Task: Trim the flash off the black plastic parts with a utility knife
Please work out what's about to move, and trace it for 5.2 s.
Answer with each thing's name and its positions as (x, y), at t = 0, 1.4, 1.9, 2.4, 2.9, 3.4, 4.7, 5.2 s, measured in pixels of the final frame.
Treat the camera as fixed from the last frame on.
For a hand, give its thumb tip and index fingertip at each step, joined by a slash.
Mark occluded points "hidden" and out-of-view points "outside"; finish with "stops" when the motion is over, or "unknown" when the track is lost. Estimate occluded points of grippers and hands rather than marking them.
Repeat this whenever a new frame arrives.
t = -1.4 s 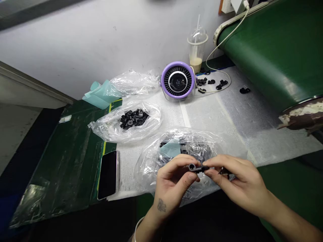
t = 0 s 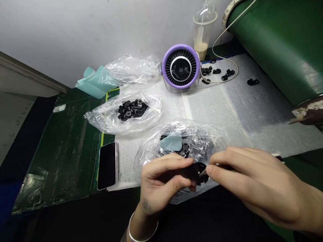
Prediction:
utility knife with white and black handle: (237, 165) (263, 162) (260, 162) (245, 164) (241, 170) (239, 179) (229, 161) (224, 171)
black plastic part: (195, 173) (191, 170) (193, 171) (196, 175) (195, 168) (181, 172) (188, 180) (198, 177)
left hand: (191, 182)/(192, 162) (195, 185)/(188, 167) (195, 183)/(190, 165) (197, 190)/(192, 171) (192, 182)/(187, 160) (180, 172)/(186, 161) (185, 179)/(187, 174) (187, 177)/(196, 172)
right hand: (221, 180)/(205, 181) (206, 171)/(208, 176) (207, 178)/(213, 185) (215, 180)/(209, 189) (222, 175)/(215, 172) (226, 181)/(216, 180) (211, 163)/(204, 147) (203, 159)/(206, 169)

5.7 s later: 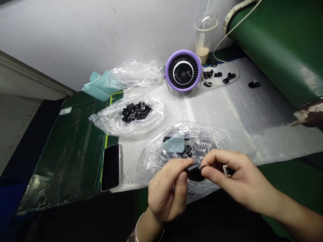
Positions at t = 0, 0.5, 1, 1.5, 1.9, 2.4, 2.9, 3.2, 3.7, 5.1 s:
utility knife with white and black handle: (227, 171) (225, 179) (230, 178) (232, 179) (237, 175) (229, 163) (223, 164) (226, 165) (226, 162) (230, 164)
black plastic part: (195, 173) (195, 170) (194, 173) (195, 174) (204, 166) (192, 173) (179, 161) hidden hidden hidden
left hand: (186, 175)/(196, 161) (187, 174)/(194, 164) (181, 174)/(193, 172) (177, 177)/(192, 173) (179, 165)/(185, 158) (187, 173)/(196, 165) (178, 163)/(182, 155) (132, 112)/(122, 102) (185, 149)/(193, 147) (201, 178)/(196, 153)
right hand: (194, 172)/(204, 180) (202, 168)/(203, 177) (213, 180)/(199, 179) (219, 186)/(196, 180) (205, 166)/(207, 172) (197, 164)/(212, 174) (211, 153)/(209, 155) (215, 157)/(213, 161) (218, 156)/(215, 155) (208, 170)/(214, 176)

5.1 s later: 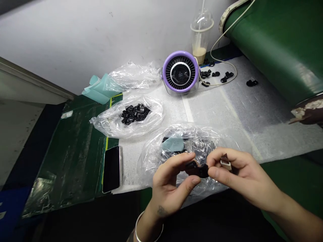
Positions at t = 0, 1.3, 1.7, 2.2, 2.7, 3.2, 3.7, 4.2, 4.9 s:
utility knife with white and black handle: (226, 163) (223, 162) (258, 152) (259, 153) (259, 152) (263, 151) (250, 154) (228, 166) (224, 158)
black plastic part: (198, 169) (196, 167) (199, 170) (196, 167) (196, 168) (199, 170) (201, 173) (197, 168) (183, 174)
left hand: (198, 178)/(192, 154) (195, 179)/(187, 167) (198, 182)/(191, 171) (199, 180)/(190, 173) (198, 181)/(191, 172) (200, 181)/(194, 173) (199, 186)/(192, 175) (205, 188)/(198, 166) (181, 174)/(186, 170)
right hand: (204, 169)/(210, 176) (222, 165)/(211, 166) (214, 167)/(218, 178) (213, 170)/(216, 180) (213, 170)/(219, 180) (215, 177)/(228, 191) (212, 181)/(223, 185) (207, 175)/(214, 169) (219, 163)/(209, 153)

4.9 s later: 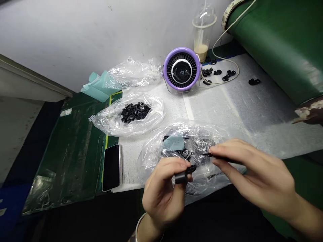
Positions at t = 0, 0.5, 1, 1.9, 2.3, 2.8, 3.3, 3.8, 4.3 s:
utility knife with white and black handle: (227, 159) (252, 161) (233, 163) (225, 160) (225, 170) (227, 172) (225, 176) (237, 172) (224, 181)
black plastic part: (185, 174) (187, 175) (193, 181) (195, 178) (196, 172) (197, 173) (199, 173) stops
left hand: (183, 174)/(188, 170) (181, 174)/(188, 170) (188, 179)/(195, 176) (193, 176)/(198, 173) (193, 182)/(201, 167) (186, 178)/(200, 167) (188, 176)/(195, 166) (189, 174)/(198, 171) (187, 172)/(198, 170)
right hand: (221, 163)/(212, 153) (226, 183)/(207, 181) (221, 161)/(210, 158) (202, 162)/(204, 169) (198, 170)/(202, 177) (205, 170)/(205, 176) (208, 170)/(206, 176) (213, 170)/(205, 169) (212, 169)/(207, 172)

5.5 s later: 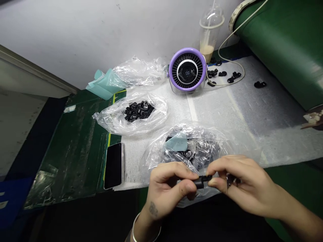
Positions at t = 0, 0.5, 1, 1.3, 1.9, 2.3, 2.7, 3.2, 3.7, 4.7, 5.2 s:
utility knife with white and black handle: (231, 179) (253, 165) (248, 165) (244, 166) (238, 167) (252, 173) (265, 176) (268, 177) (274, 177) (243, 171) (255, 159)
black plastic part: hidden hidden outside outside (213, 173) (193, 184) (194, 182) (196, 182) (196, 182) (195, 177) (197, 172)
left hand: (196, 188)/(199, 183) (165, 143)/(167, 139) (196, 166)/(204, 165) unknown
right hand: (213, 177)/(208, 176) (226, 161)/(236, 172) unknown

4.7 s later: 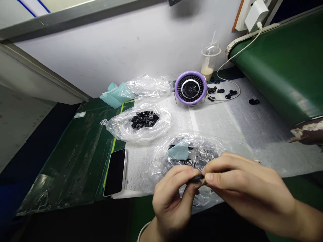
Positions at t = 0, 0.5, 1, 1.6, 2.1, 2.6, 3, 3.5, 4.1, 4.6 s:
utility knife with white and black handle: (235, 169) (245, 162) (259, 158) (261, 158) (263, 157) (242, 175) (268, 172) (269, 170) (241, 179) (235, 172)
black plastic part: (197, 178) (199, 175) (201, 176) (203, 176) (205, 179) (202, 175) (197, 183) (199, 184) (210, 190) (208, 186)
left hand: (196, 181)/(202, 174) (194, 187)/(192, 167) (199, 190)/(198, 169) (202, 191)/(202, 171) (205, 193)/(205, 172) (200, 191)/(201, 169) (193, 182)/(198, 178) (193, 185)/(202, 183) (202, 197)/(207, 187) (200, 195)/(205, 184)
right hand: (214, 185)/(208, 188) (219, 181)/(208, 180) (215, 181)/(216, 188) (219, 180)/(223, 189) (223, 186)/(228, 197) (232, 178)/(220, 173) (245, 201)/(215, 189) (245, 198)/(215, 183) (218, 184)/(222, 194) (209, 183)/(218, 185)

